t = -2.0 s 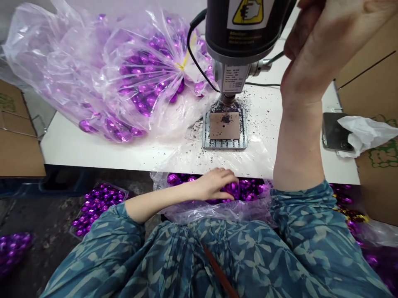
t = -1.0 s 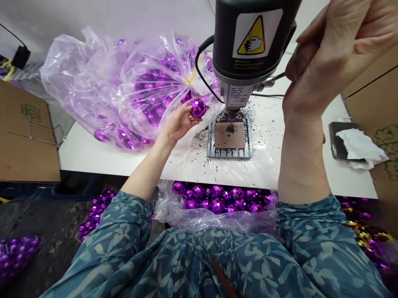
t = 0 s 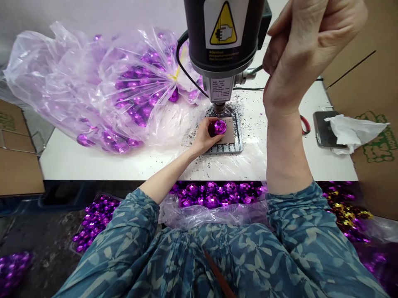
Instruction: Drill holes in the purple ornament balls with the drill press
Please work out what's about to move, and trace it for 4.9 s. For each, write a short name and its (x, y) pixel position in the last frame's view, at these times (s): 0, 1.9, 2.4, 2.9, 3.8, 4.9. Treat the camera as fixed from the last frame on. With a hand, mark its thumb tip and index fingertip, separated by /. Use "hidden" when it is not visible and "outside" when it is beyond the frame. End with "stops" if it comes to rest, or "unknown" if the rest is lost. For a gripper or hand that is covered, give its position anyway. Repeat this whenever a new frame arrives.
drill press feed lever: (260, 68) (261, 59) (262, 59) (261, 60) (260, 62) (260, 65)
purple ornament ball: (220, 127) (220, 189) hidden hidden hidden hidden
purple ornament ball: hidden hidden hidden (184, 92) (210, 122) (219, 127)
left hand: (221, 135)/(217, 120) (228, 200)/(232, 182) (191, 105)/(194, 95) (186, 82)/(187, 83) (214, 127)/(204, 116) (225, 134)/(216, 121)
right hand: outside/(265, 35) outside outside outside outside outside/(277, 18)

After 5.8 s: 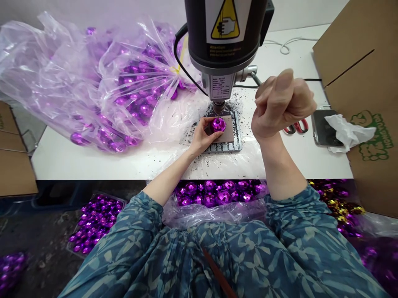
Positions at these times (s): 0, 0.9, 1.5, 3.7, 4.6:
drill press feed lever: (256, 79) (263, 60) (260, 54) (262, 64) (257, 80)
purple ornament ball: (218, 126) (221, 181) hidden hidden hidden
purple ornament ball: hidden hidden (177, 84) (218, 125) (219, 126)
left hand: (224, 132)/(215, 119) (226, 185)/(228, 176) (182, 96)/(183, 91) (223, 132)/(216, 119) (223, 132)/(216, 119)
right hand: (286, 74)/(258, 98) outside unknown

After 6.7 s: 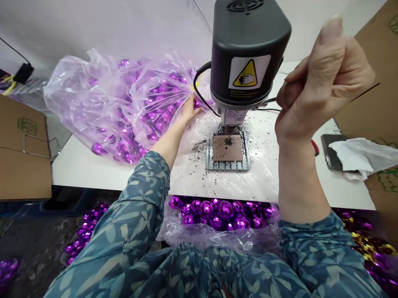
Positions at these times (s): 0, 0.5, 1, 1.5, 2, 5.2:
drill press feed lever: (272, 100) (273, 102) (274, 106) (274, 105) (272, 111) (273, 97)
purple ornament ball: (196, 103) (203, 123) (218, 144) (225, 143) (227, 145) hidden
left hand: (206, 108)/(200, 99) (201, 119)/(200, 116) (221, 149)/(215, 138) (228, 150)/(223, 137) (231, 152)/(224, 138) unknown
right hand: (343, 24)/(287, 83) (342, 30)/(287, 83) (336, 47)/(286, 82) (343, 49)/(281, 83) (327, 85)/(274, 106) (337, 15)/(285, 79)

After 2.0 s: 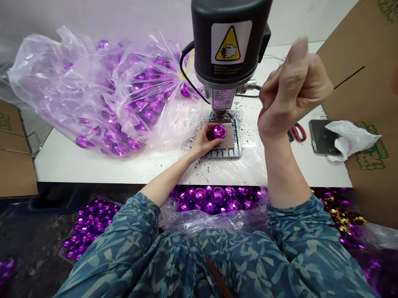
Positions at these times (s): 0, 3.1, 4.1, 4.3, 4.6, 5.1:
drill press feed lever: (257, 88) (258, 71) (261, 81) (260, 81) (259, 83) (255, 91)
purple ornament ball: (185, 90) hidden (216, 130) (219, 132) stops
right hand: (307, 49)/(261, 84) outside/(270, 52) outside/(272, 50) outside/(273, 50) (315, 19)/(267, 58) (292, 69)/(257, 83)

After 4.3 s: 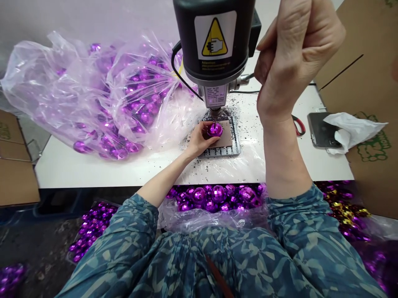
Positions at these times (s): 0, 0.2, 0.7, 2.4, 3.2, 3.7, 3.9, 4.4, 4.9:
drill press feed lever: (251, 75) (250, 78) (247, 86) hidden (247, 67) (247, 69) (247, 70) (250, 75) (250, 75)
purple ornament ball: (215, 130) (216, 130) (217, 131) (231, 204) hidden hidden hidden hidden hidden
purple ornament ball: hidden hidden hidden hidden (170, 85) (175, 98) (174, 102) (209, 131) (215, 130)
left hand: (220, 138)/(213, 125) (221, 139)/(214, 125) (221, 139)/(214, 125) (233, 217)/(236, 198) (173, 97)/(173, 91) (176, 97)/(176, 91) (171, 99)/(177, 97) (212, 136)/(207, 125) (220, 138)/(212, 124)
right hand: outside/(263, 42) (300, 4)/(257, 51) (282, 61)/(249, 78) unknown

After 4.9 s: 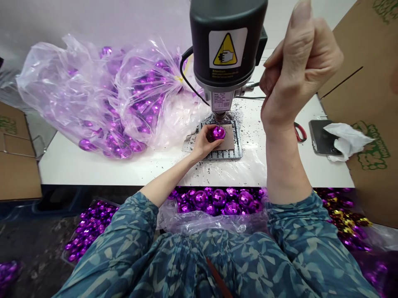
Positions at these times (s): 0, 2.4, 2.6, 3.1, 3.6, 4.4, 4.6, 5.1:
purple ornament ball: (218, 133) (233, 191) stops
purple ornament ball: hidden hidden hidden hidden (173, 97) (192, 132) (189, 130) (207, 132)
left hand: (223, 141)/(215, 127) (220, 187)/(221, 169) (193, 125)/(198, 124) (176, 103)/(177, 100) (175, 96)/(175, 95) (197, 128)/(195, 126) (183, 117)/(191, 121) (210, 132)/(209, 128)
right hand: (307, 9)/(268, 67) (301, 12)/(261, 56) (303, 11)/(262, 60) (304, 8)/(265, 73) outside/(264, 68) (305, 7)/(267, 73) (304, 14)/(267, 76) (302, 16)/(263, 69)

